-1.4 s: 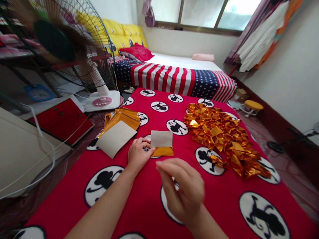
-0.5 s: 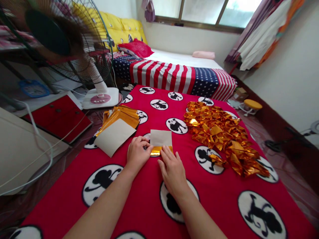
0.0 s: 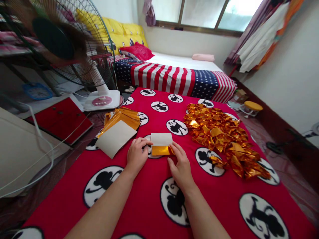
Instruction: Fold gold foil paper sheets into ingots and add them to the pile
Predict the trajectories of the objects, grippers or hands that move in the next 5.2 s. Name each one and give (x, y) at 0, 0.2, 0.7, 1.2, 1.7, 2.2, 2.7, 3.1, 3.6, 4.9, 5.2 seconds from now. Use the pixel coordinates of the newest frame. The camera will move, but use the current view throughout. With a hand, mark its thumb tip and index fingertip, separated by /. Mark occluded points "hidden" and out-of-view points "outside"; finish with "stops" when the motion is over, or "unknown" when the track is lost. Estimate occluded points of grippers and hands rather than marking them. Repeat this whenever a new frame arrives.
gold foil paper sheet: (161, 144) (162, 144) (162, 142) (165, 155) (167, 157) (167, 158) (176, 158) (172, 154) (170, 150) (170, 156) (170, 155)
left hand: (146, 147)/(152, 144) (146, 148)/(154, 144) (156, 148)/(159, 148) (161, 151)/(161, 151) (164, 156)/(165, 159) (157, 152)/(161, 154) (146, 141)/(149, 140) (175, 145)/(173, 143) (167, 142)/(165, 140) (170, 154)/(172, 141) (170, 151)/(170, 144)
right hand: (171, 158)/(170, 144) (173, 156)/(171, 143) (173, 153)/(171, 145) (173, 153)/(171, 153) (173, 157)/(172, 159) (179, 157)/(177, 161) (189, 152)/(189, 154) (185, 147)/(184, 148) (182, 147)/(184, 151) (177, 154)/(177, 145) (177, 152)/(177, 145)

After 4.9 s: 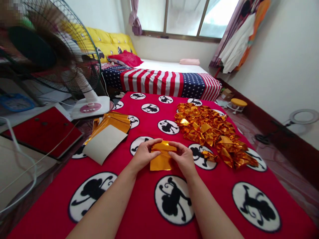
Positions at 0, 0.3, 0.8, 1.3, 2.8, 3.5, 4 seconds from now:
left hand: (162, 152)/(163, 141) (162, 150)/(162, 143) (162, 148)/(161, 147) (159, 148)/(159, 145) (159, 148)/(157, 143) (158, 147)/(157, 144) (158, 146)/(155, 146)

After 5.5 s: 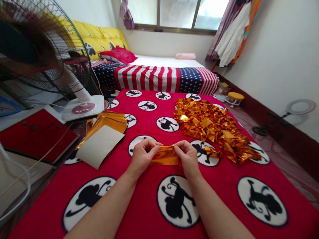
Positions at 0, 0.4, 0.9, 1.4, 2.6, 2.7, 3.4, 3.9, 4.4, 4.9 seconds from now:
left hand: (160, 146)/(157, 149) (161, 146)/(155, 143) (156, 148)/(162, 150) (164, 147)/(159, 146) (164, 148)/(159, 138) (163, 147)/(158, 138) (162, 147)/(157, 145) (163, 147)/(157, 147) (163, 147)/(157, 147) (163, 147)/(158, 144)
right hand: (173, 146)/(175, 148) (173, 145)/(175, 148) (172, 145)/(174, 148) (172, 146)/(172, 148) (170, 147)/(170, 151) stops

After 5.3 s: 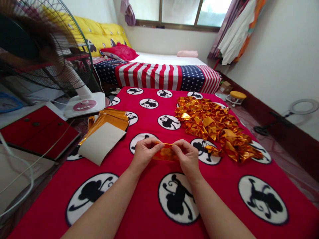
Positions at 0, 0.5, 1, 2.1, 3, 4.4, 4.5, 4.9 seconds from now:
gold foil paper sheet: (166, 152) (166, 155) (166, 158) (167, 159) (165, 159) (163, 157) stops
left hand: (164, 144)/(162, 145) (166, 147)/(164, 148) (162, 149)/(162, 152) (167, 149)/(165, 149) (165, 152)/(163, 152) (162, 150)/(160, 152) (162, 150)/(161, 151) (162, 148)/(160, 149)
right hand: (173, 145)/(173, 148) (171, 146)/(170, 151) (169, 148)/(169, 153) (170, 147)/(170, 150) (169, 147)/(171, 151) (172, 150)/(174, 143) (174, 149)/(176, 142) (178, 145)/(179, 139)

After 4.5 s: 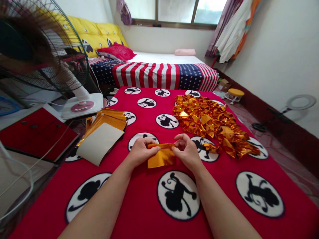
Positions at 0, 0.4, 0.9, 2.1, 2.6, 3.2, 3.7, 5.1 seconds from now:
gold foil paper sheet: (162, 155) (162, 154) (164, 154) (167, 153) (163, 153) (161, 151) (159, 158) (167, 140)
left hand: (160, 148)/(159, 150) (160, 147)/(158, 148) (161, 150)/(163, 149) (154, 145)/(156, 142) (158, 143)/(156, 146) (155, 141)/(153, 144) (161, 150)/(161, 138) (150, 134)/(154, 140)
right hand: (172, 148)/(174, 141) (176, 144)/(177, 137) (165, 149)/(166, 151) (170, 148)/(171, 148) (168, 146)/(170, 148) (171, 143)/(172, 148) (165, 146)/(165, 151) (178, 139)/(175, 136)

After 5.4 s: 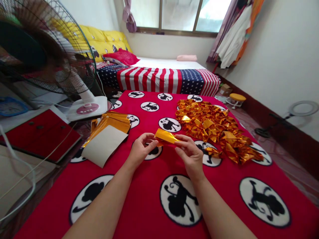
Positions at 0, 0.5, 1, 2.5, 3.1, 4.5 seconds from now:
gold foil paper sheet: (166, 137) (166, 144) (165, 143) (164, 145) (165, 146) (163, 150)
left hand: (158, 141)/(155, 137) (160, 146)/(157, 140) (155, 141)/(156, 148) (158, 143)/(156, 137) (159, 143)/(157, 137) (158, 148)/(158, 149)
right hand: (178, 147)/(175, 144) (176, 147)/(176, 141) (183, 140)/(182, 135) (174, 146)/(175, 145) (175, 145)/(176, 144) (175, 149)/(172, 145)

